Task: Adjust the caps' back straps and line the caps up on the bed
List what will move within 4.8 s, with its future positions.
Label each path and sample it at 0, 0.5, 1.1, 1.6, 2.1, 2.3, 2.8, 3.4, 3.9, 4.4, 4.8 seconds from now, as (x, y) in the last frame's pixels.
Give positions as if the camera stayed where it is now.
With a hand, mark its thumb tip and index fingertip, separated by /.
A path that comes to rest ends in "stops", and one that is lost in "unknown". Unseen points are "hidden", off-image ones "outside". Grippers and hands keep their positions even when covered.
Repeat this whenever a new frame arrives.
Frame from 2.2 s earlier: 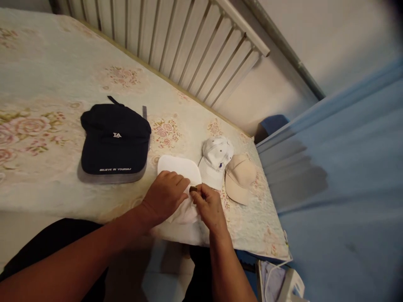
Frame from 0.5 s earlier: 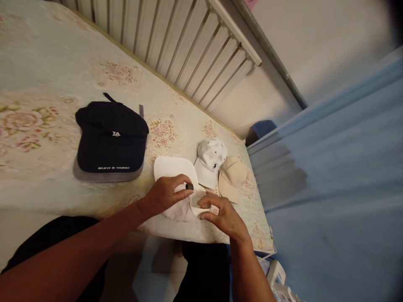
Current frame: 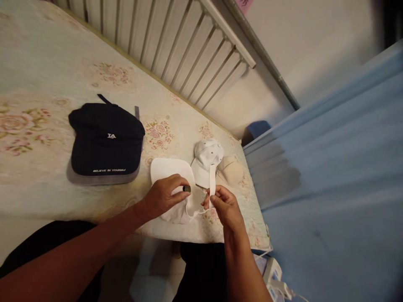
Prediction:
right hand: (210, 196)/(208, 195) (211, 194)/(208, 195) (205, 191)/(207, 201) (204, 190)/(206, 200) (204, 191)/(206, 201) (204, 191)/(205, 201) (198, 194)/(196, 199) (199, 193)/(197, 196) (194, 193)/(192, 197) (195, 194)/(196, 200) (196, 198)/(196, 202)

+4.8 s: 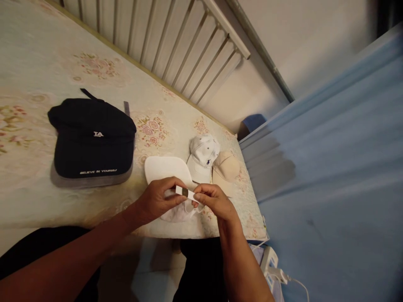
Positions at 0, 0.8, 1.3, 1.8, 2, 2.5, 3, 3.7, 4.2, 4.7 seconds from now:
plain white baseball cap with metal buckle: (173, 190) (173, 193) (173, 196) (169, 196) (170, 195) (170, 196) (170, 197) (169, 202) stops
left hand: (185, 195)/(185, 191) (181, 208)/(185, 190) (178, 199)/(174, 202) (173, 196)/(172, 203) (173, 199)/(164, 207) (172, 196)/(163, 196) (169, 190)/(162, 187) (167, 199)/(169, 198) (167, 206)/(165, 210) (168, 206)/(164, 211)
right hand: (193, 196)/(192, 200) (197, 202)/(197, 204) (196, 204)/(195, 201) (182, 206)/(181, 199) (186, 205)/(186, 199) (198, 204)/(198, 202) (203, 199)/(200, 197) (180, 214)/(179, 205) (172, 217)/(169, 209) (170, 218)/(169, 209)

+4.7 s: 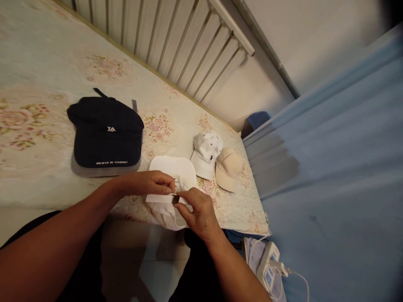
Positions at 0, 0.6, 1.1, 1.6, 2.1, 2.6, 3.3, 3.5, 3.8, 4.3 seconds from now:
left hand: (174, 194)/(170, 199) (174, 194)/(169, 198) (175, 193)/(170, 196) (174, 191)/(171, 195) (179, 202)/(180, 193) (180, 198)/(181, 193) (178, 201)/(181, 197) (179, 198)/(180, 195) (183, 202)/(179, 196) (179, 199)/(180, 194)
right hand: (176, 205)/(174, 197) (175, 204)/(176, 197) (178, 205)/(174, 196) (173, 204)/(173, 197) (181, 202)/(179, 195) (185, 199)/(184, 193) (182, 200)/(185, 196) (183, 197)/(185, 195) (182, 197)/(183, 199) (182, 196)/(183, 199)

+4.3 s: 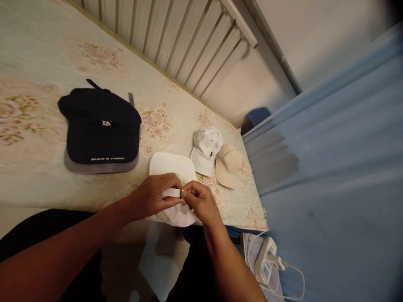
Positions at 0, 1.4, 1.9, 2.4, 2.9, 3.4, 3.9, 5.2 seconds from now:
plain white baseball cap with metal buckle: (173, 190) (180, 203) (187, 210) (220, 213) (218, 206) (231, 227) (235, 232) (219, 207)
left hand: (179, 196)/(180, 192) (173, 211)/(177, 204) (176, 217)/(172, 218) (224, 206)/(211, 199) (269, 195)/(258, 187) (276, 224)/(274, 211) (276, 230)/(278, 217) (233, 214)/(239, 201)
right hand: (181, 193)/(182, 196) (201, 202)/(197, 200) (214, 213)/(212, 208) (205, 220)/(201, 218) (201, 220)/(196, 219) (197, 229)/(186, 228) (198, 231)/(192, 233) (209, 230)/(205, 218)

